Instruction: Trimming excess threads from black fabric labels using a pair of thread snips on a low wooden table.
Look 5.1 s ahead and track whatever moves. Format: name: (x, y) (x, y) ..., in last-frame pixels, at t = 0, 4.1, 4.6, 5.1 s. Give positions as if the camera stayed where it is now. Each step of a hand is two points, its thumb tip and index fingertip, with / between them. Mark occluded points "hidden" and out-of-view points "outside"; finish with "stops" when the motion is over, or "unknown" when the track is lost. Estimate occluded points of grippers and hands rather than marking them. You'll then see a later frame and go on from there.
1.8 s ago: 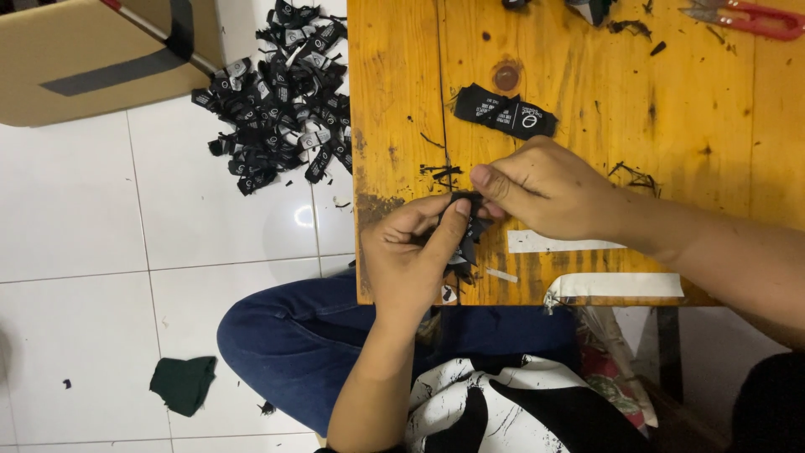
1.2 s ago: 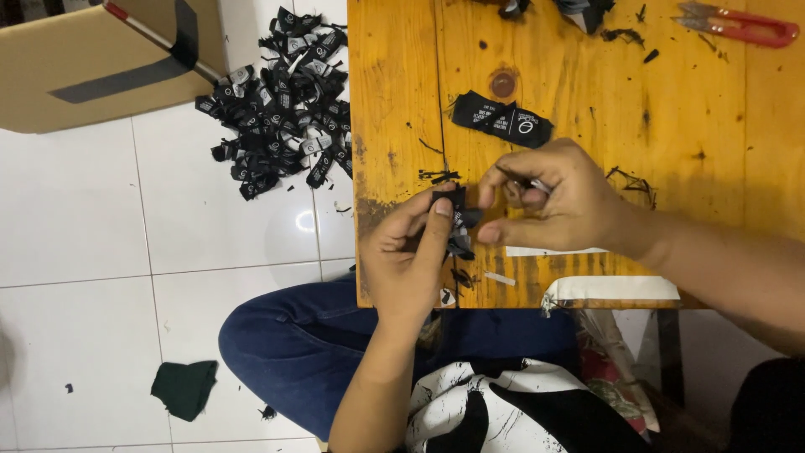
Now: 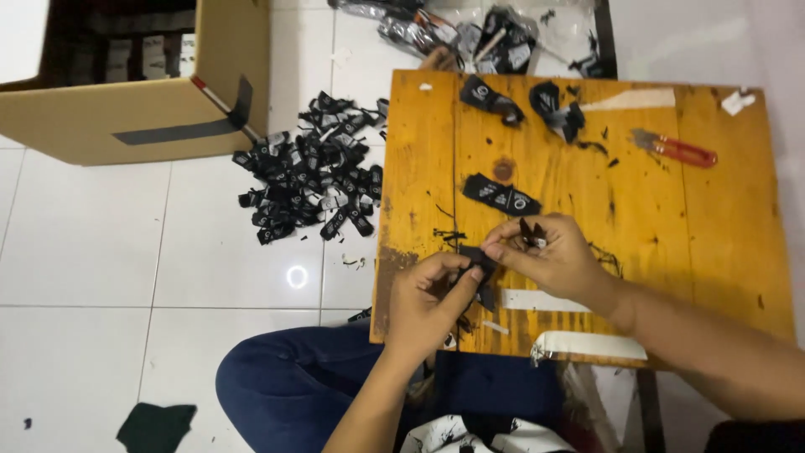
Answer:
bunch of black fabric labels: (478, 271) (483, 276) (482, 281) (453, 279)
left hand: (482, 274)/(477, 269) (497, 286)/(495, 275) (495, 290)/(490, 275) (469, 282)/(465, 274)

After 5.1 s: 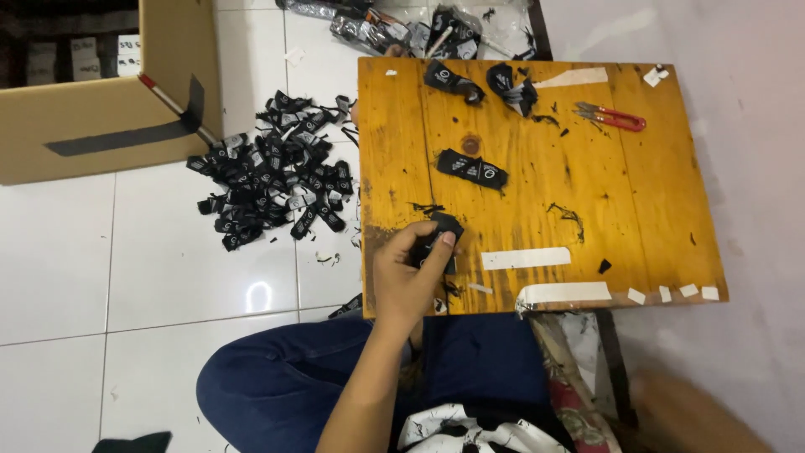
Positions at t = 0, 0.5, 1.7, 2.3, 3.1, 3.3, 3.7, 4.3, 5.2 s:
bunch of black fabric labels: (438, 238) (384, 238) (398, 233) (398, 233) (397, 231) (397, 231) (397, 231) (399, 230) (412, 229)
black thread snips: hidden (424, 209) (430, 224) (428, 224) (428, 223) (427, 224) (427, 223) (429, 221) (463, 171)
left hand: (453, 237)/(448, 232) (392, 234)/(393, 233) (408, 228)/(405, 224) (407, 228)/(405, 222) (399, 226)/(401, 218) (400, 227)/(401, 219) (400, 227)/(400, 218) (406, 228)/(405, 217) (427, 236)/(432, 227)
right hand: (753, 379)/(700, 392) (440, 204)/(422, 234) (436, 211)/(454, 245) (437, 210)/(457, 245) (436, 212)/(458, 245) (436, 211)/(457, 245) (438, 212)/(455, 248) (438, 210)/(459, 243) (440, 198)/(434, 201)

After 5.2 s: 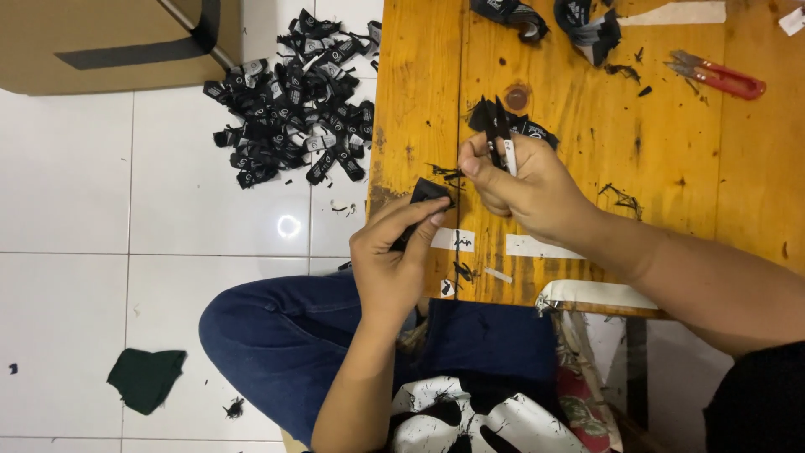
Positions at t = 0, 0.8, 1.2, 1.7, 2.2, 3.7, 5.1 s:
black thread snips: (499, 136) (451, 185) (445, 190) (480, 166) (487, 186) (452, 192) (451, 201)
left hand: (439, 214)/(447, 205) (430, 208)/(432, 196) (430, 208)/(429, 195) (407, 208)/(407, 180) (409, 208)/(405, 174) (416, 207)/(419, 194) (417, 208)/(417, 196)
right hand: (464, 167)/(457, 170) (470, 162)/(466, 223) (462, 168)/(476, 229) (487, 148)/(459, 191) (448, 233)/(444, 211) (463, 172)/(455, 231) (458, 181)/(483, 233)

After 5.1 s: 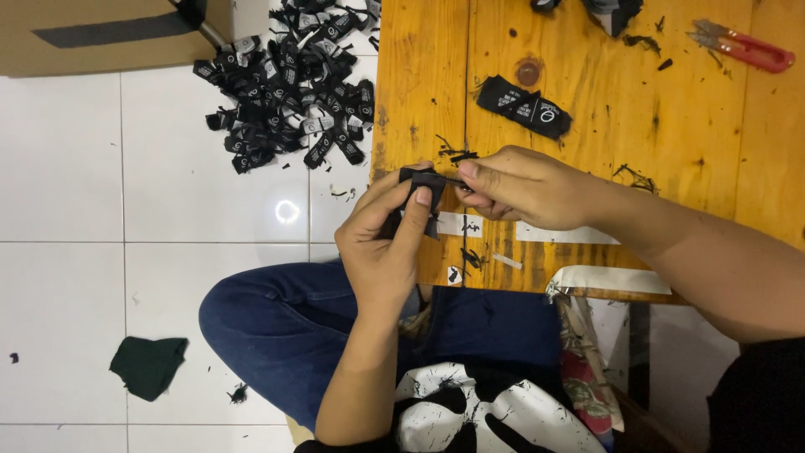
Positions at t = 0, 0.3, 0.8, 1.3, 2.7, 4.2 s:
bunch of black fabric labels: (420, 196) (421, 197) (421, 197) (424, 198) (427, 192) (436, 200)
black thread snips: (459, 184) (459, 184) (459, 185) (461, 186) (517, 171) (501, 156)
left hand: (424, 192)/(424, 179) (426, 191)/(425, 177) (426, 190)/(427, 178) (429, 189)/(431, 176) (416, 185)/(425, 161) (471, 208)/(466, 202)
right hand: (467, 162)/(493, 218) (466, 161)/(492, 215) (464, 161)/(491, 213) (464, 162)/(493, 214) (465, 212)/(463, 187) (466, 189)/(461, 186)

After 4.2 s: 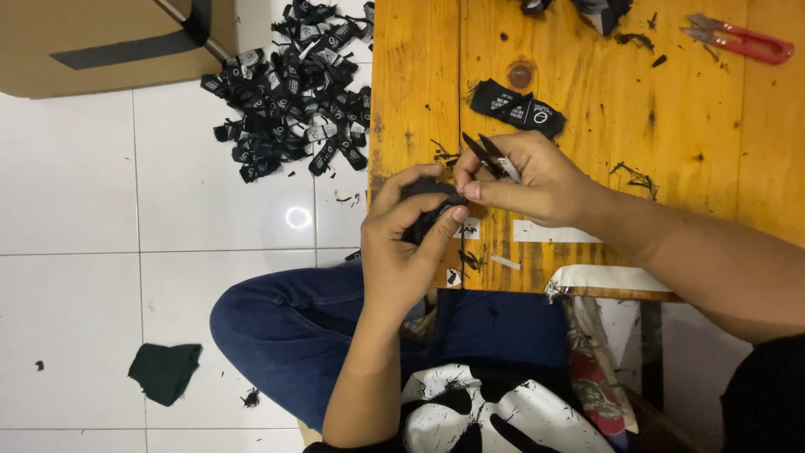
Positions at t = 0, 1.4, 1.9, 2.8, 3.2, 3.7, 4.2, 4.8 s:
bunch of black fabric labels: (430, 204) (405, 202) (406, 202) (415, 205) (414, 205) (415, 203) (430, 198) (428, 197)
black thread snips: (492, 159) (450, 187) (448, 184) (453, 191) (453, 191) (454, 167) (478, 162) (481, 164)
left hand: (464, 210)/(459, 204) (420, 190)/(425, 185) (421, 190)/(427, 186) (438, 197)/(441, 197) (438, 196)/(443, 195) (431, 195)/(441, 185) (420, 199)/(413, 162) (429, 200)/(406, 171)
right hand: (459, 192)/(454, 189) (460, 162)/(479, 220) (456, 160)/(485, 217) (456, 162)/(488, 216) (457, 162)/(490, 215) (472, 147)/(479, 206) (446, 216)/(457, 197) (454, 213)/(461, 200)

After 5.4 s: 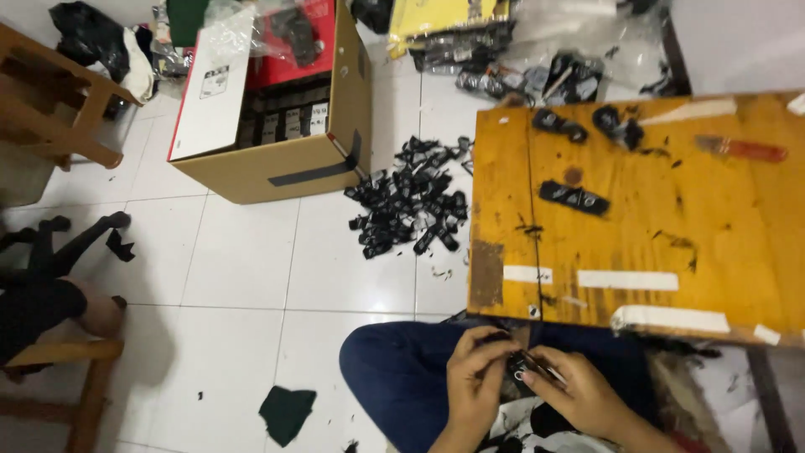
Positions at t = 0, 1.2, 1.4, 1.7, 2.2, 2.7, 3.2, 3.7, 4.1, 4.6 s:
bunch of black fabric labels: (516, 365) (515, 378) (515, 388) (516, 388) (515, 385) (526, 387) (526, 387) (533, 387) stops
black thread snips: (541, 367) (578, 385) (568, 385) (542, 386) (529, 382) (539, 382) (544, 382) (549, 383) stops
left hand: (500, 352)/(514, 342) (517, 384)/(524, 357) (514, 393)/(525, 369) (511, 399)/(523, 373) (511, 394)/(523, 370) (522, 393)/(535, 371) (521, 391)/(535, 368) (529, 394)/(543, 371) (534, 393)/(546, 369) (536, 398)/(542, 375)
right hand: (522, 376)/(525, 379) (605, 386)/(557, 393) (581, 359)/(584, 389) (552, 357)/(577, 394) (536, 357)/(561, 392) (546, 354)/(567, 391) (553, 353)/(576, 389) (556, 353)/(582, 389) (558, 352)/(585, 389) (549, 357)/(583, 397)

